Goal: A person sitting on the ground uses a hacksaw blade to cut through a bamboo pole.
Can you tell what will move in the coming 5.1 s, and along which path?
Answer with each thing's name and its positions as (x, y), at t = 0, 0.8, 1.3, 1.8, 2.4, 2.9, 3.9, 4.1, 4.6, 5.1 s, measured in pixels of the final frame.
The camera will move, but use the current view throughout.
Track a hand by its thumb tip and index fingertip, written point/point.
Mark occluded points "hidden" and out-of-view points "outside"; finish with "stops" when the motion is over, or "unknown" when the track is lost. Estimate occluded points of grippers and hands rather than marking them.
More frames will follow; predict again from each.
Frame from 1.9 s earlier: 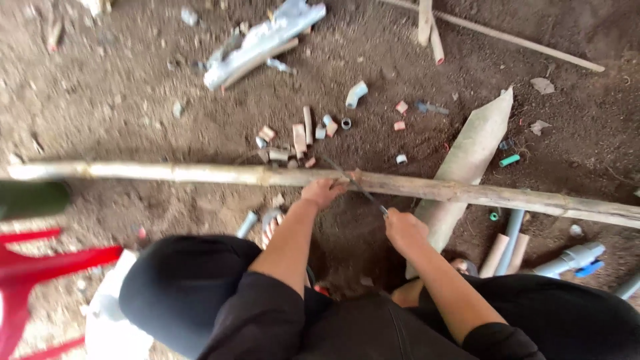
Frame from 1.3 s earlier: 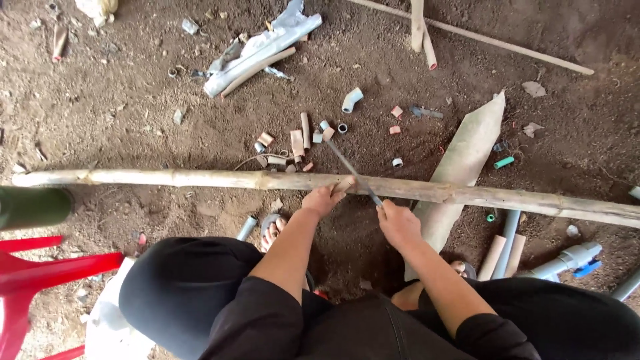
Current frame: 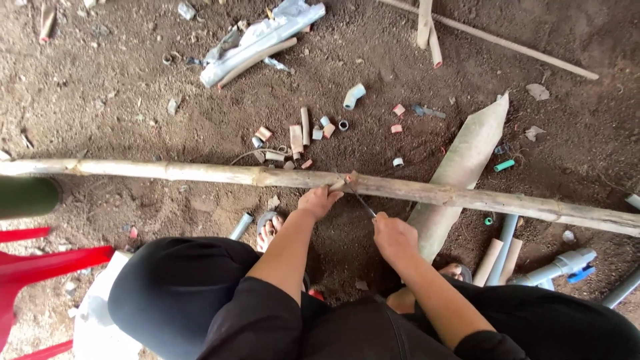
hacksaw blade: (362, 201) (366, 194) (353, 186) (354, 184) (353, 181) (361, 183) (363, 171) (364, 156) (360, 162) (369, 174)
left hand: (341, 194)/(327, 198) (343, 192)/(330, 199) (340, 196)/(326, 193) (340, 198)/(325, 192) (345, 196)/(329, 189) (345, 196)/(327, 189) (348, 195)/(331, 187) (345, 195)/(329, 182) (349, 196)/(328, 186) (345, 195)/(336, 188)
right hand: (377, 224)/(381, 230) (383, 219)/(387, 226) (381, 217)/(383, 228) (378, 217)/(380, 228) (377, 214)/(379, 222) (380, 210)/(382, 220) (379, 196)/(375, 203) (383, 198)/(387, 210) (377, 199)/(382, 212) (387, 207)/(390, 220)

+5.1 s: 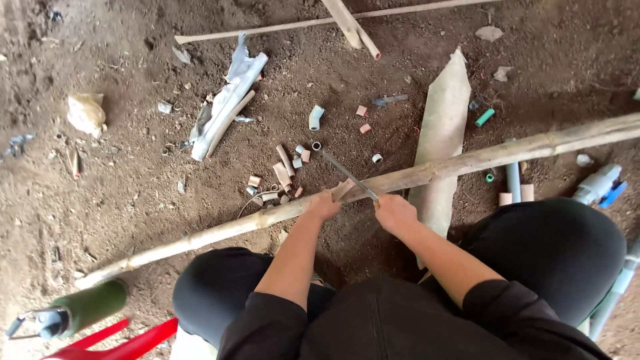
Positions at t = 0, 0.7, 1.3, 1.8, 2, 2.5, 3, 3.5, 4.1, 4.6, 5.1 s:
hacksaw blade: (351, 177) (348, 185) (350, 184) (347, 179) (348, 178) (350, 163) (351, 182) (349, 179) (356, 190) (348, 172) (362, 184)
right hand: (377, 201)/(385, 212) (380, 210)/(387, 218) (380, 212)/(388, 221) (376, 207)/(381, 213) (372, 207)/(379, 212) (365, 190)/(376, 200) (384, 212)/(392, 216) (371, 206)/(379, 213) (388, 219)/(396, 229) (370, 201)/(378, 208) (389, 213)/(400, 220)

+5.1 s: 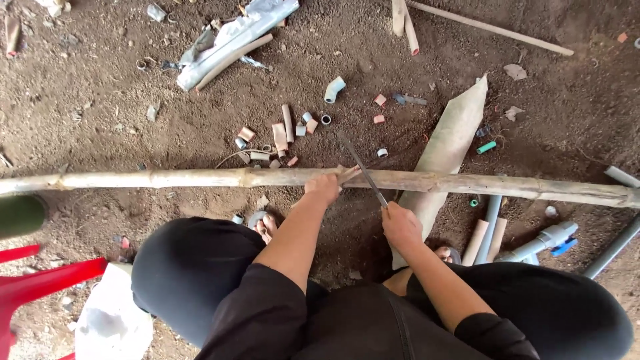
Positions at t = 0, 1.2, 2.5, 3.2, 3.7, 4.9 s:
hacksaw blade: (364, 173) (353, 161) (349, 163) (370, 187) (359, 175) (363, 179)
right hand: (385, 208)/(392, 218) (366, 186)/(373, 195) (369, 196)/(376, 206) (393, 226)/(400, 235) (381, 215)/(382, 222) (383, 225)/(390, 235)

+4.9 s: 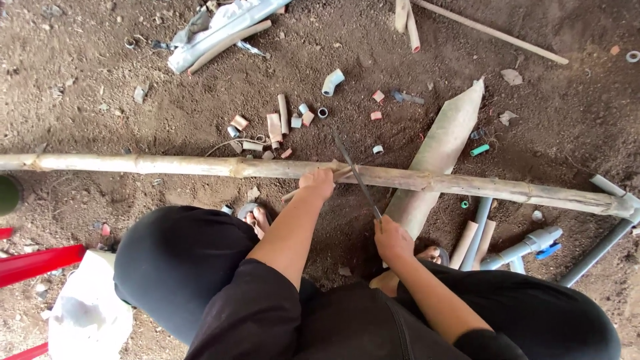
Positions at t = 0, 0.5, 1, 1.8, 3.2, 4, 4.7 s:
hacksaw blade: (357, 176) (361, 148) (353, 167) (345, 160) (341, 152) (353, 165) (350, 133)
right hand: (376, 223)/(382, 232) (374, 201)/(381, 211) (372, 207)/(381, 215) (362, 202)/(365, 207) (359, 186)/(366, 194) (371, 205)/(379, 215) (363, 171)/(367, 180)

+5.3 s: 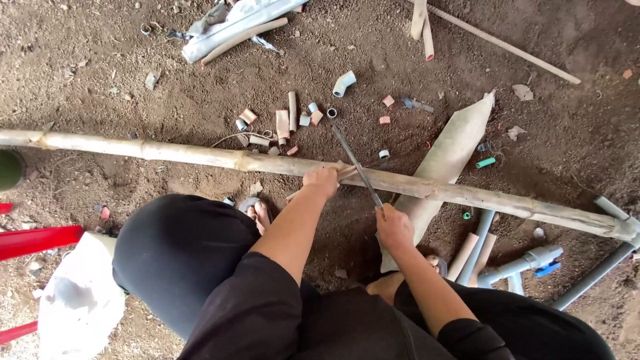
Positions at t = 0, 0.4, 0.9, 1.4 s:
hacksaw blade: (358, 167) (356, 159) (371, 161) (361, 166)

